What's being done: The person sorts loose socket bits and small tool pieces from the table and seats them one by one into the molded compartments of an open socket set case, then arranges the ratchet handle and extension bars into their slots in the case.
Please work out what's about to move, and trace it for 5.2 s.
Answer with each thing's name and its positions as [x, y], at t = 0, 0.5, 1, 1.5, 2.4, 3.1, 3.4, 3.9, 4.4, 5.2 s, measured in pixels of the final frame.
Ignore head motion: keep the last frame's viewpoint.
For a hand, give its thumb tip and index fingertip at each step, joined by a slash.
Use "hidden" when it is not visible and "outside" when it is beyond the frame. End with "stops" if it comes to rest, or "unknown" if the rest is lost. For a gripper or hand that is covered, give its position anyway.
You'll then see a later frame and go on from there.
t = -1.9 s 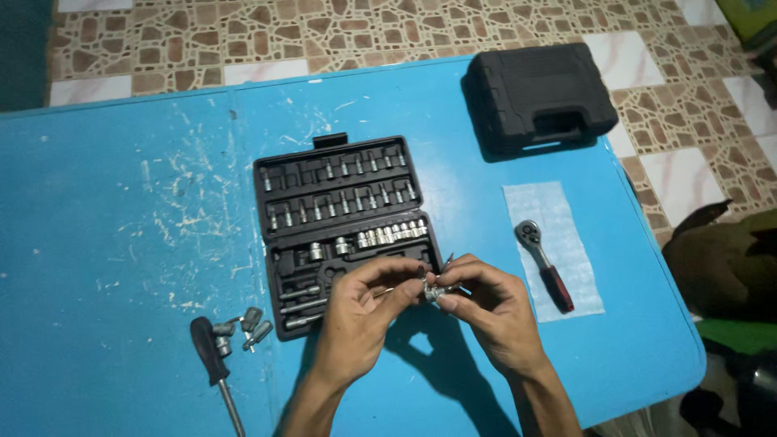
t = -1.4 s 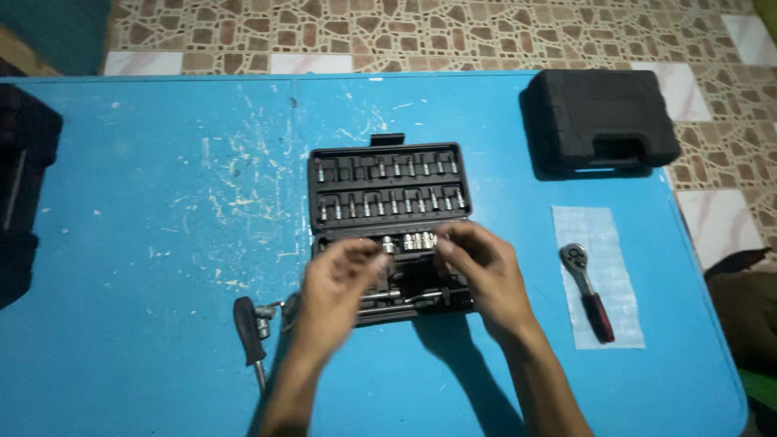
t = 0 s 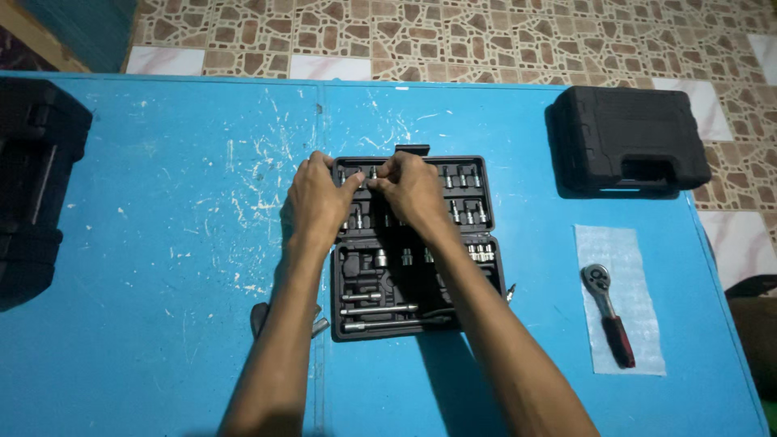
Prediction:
large chrome socket: [308, 316] [308, 316] [308, 316] [321, 314] [348, 309] [376, 314] [377, 318] [369, 322] [372, 263] [367, 277]
left hand: [361, 179]/[328, 165] [362, 182]/[328, 166] [357, 189]/[325, 168] [313, 309]/[307, 291] [331, 327]/[338, 316] [357, 335]/[367, 324] [358, 329]/[363, 319] [361, 325]/[358, 314] [309, 332]/[289, 312] [361, 324]/[340, 281]
right hand: [371, 182]/[386, 178] [370, 187]/[386, 185] [373, 186]/[391, 186] [370, 187]/[393, 186] [353, 342]/[345, 309] [400, 323]/[380, 319] [399, 330]/[378, 327] [369, 346]/[365, 321] [368, 277]/[373, 255] [379, 283]/[364, 268]

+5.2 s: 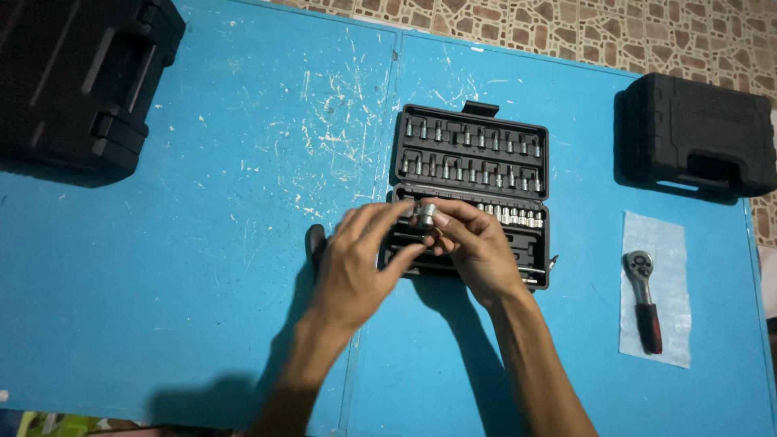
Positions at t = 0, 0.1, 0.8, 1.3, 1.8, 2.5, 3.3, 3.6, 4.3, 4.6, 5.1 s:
large chrome socket: [424, 216] [426, 217] [442, 190] [425, 201] stops
medium chrome socket: hidden hidden hidden hidden [332, 244] [353, 227] [411, 259] [419, 244] [475, 209] stops
chrome screwdriver bit socket: [364, 258] [364, 258] [364, 258] [364, 258] [364, 258] [365, 266] [491, 277] [524, 283] [536, 282] stops
left hand: [418, 250]/[407, 207] [429, 245]/[419, 207] [415, 177]/[411, 165] [344, 227]/[337, 209] [338, 253]/[340, 228] [353, 236]/[353, 226] [413, 267]/[426, 244] [431, 251]/[430, 224] [486, 215]/[494, 191] [493, 210]/[497, 201] [487, 220]/[495, 209]
right hand: [439, 218]/[425, 205] [440, 219]/[428, 207] [440, 201]/[443, 177] [416, 211]/[427, 192] [413, 214]/[424, 193] [375, 272]/[372, 254] [493, 290]/[493, 281] [525, 295]/[522, 286] [539, 293]/[535, 284] stops

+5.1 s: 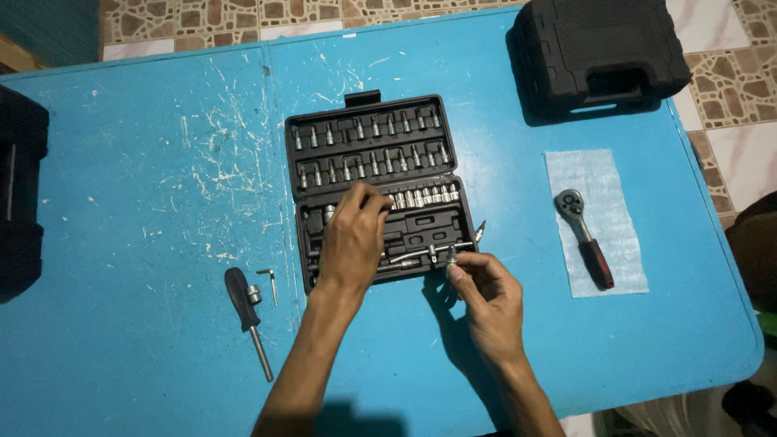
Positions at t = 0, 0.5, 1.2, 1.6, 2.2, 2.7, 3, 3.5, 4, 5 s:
chrome screwdriver bit socket: [452, 259] [470, 254] [353, 250] [308, 239] hidden hidden hidden hidden hidden hidden
small L-shaped hex key: [272, 283] [272, 283] [272, 283] [272, 283] [272, 283] [261, 274] [264, 269] [309, 240] [307, 220] [303, 229]
left hand: [386, 216]/[388, 203] [376, 219]/[382, 207] [288, 279]/[287, 257] [291, 277]/[284, 252] [201, 295]/[203, 275] [243, 314]/[223, 285] [259, 310]/[223, 272] [281, 263]/[271, 258] [292, 230]/[288, 231] [290, 242]/[282, 225]
right hand: [451, 271]/[451, 263] [473, 263]/[469, 253] [354, 260]/[361, 243] [311, 242]/[311, 230] [292, 277]/[282, 264] [245, 281]/[249, 273] [250, 275]/[259, 266] [293, 232]/[293, 229] [304, 221]/[294, 209] [319, 226]/[297, 214]

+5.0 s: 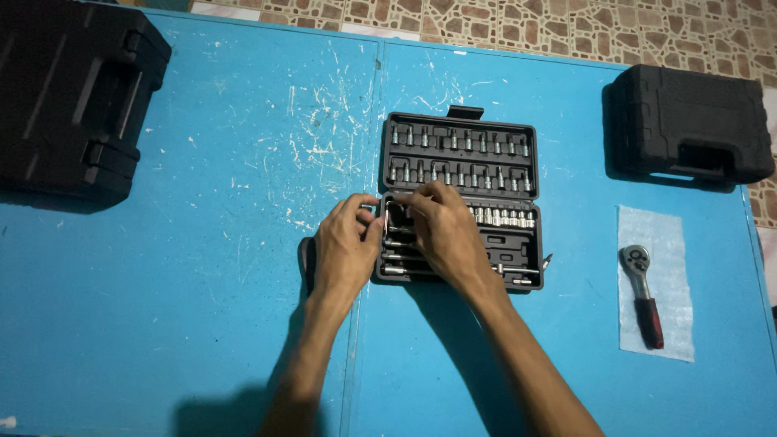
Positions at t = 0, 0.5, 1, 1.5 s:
right hand: [418, 213]/[399, 197] [413, 218]/[397, 198] [411, 226]/[391, 205] [406, 224]/[391, 206]

